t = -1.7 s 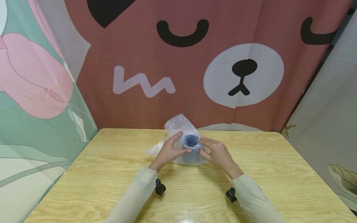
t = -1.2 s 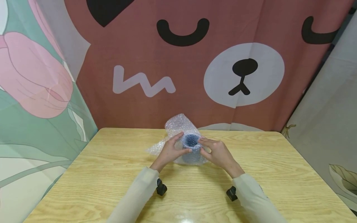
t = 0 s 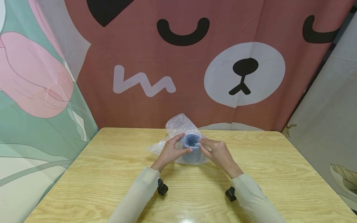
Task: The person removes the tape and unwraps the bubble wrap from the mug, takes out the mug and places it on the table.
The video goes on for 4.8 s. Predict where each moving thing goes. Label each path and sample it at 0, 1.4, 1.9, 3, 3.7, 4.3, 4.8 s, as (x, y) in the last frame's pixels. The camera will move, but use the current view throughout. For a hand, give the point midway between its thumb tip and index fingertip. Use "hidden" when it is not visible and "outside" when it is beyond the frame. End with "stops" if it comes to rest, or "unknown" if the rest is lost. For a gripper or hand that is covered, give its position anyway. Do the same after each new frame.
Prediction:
right hand: (201, 144) (204, 141) (200, 143) (203, 140) (206, 137) (209, 134) (211, 132)

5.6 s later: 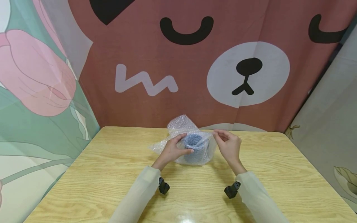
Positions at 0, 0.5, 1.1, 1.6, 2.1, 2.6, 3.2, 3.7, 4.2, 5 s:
clear bubble wrap sheet: (187, 141) (188, 141) (188, 141) (188, 141) (188, 141) (188, 140) (189, 140) (193, 140) (195, 139) (199, 139)
right hand: (216, 132) (219, 131) (218, 132) (211, 138) (209, 141) (211, 140) (212, 134) (218, 130) (223, 127) (230, 126)

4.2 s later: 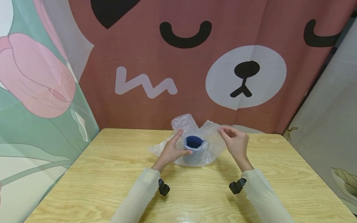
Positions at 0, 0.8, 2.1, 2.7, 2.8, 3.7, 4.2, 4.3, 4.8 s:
clear bubble wrap sheet: (194, 141) (198, 140) (200, 140) (202, 140) (203, 140) (206, 140) (208, 139) stops
right hand: (222, 129) (228, 128) (234, 129) (236, 128) (237, 128) (243, 134) (247, 138) (247, 139) (249, 144)

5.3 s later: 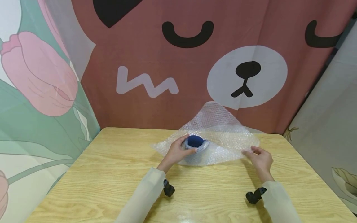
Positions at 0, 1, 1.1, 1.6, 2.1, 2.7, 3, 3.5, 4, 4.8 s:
right hand: (249, 150) (248, 157) (248, 157) (248, 158) (249, 155) (249, 145) (237, 136) (216, 138) (209, 141) (207, 143)

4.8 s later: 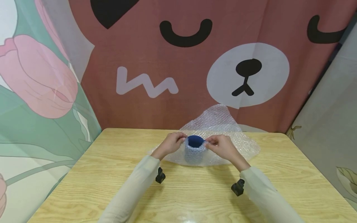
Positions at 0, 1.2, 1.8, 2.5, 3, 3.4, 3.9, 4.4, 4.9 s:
left hand: (188, 138) (187, 138) (184, 138) (181, 142) (180, 142) (184, 140) stops

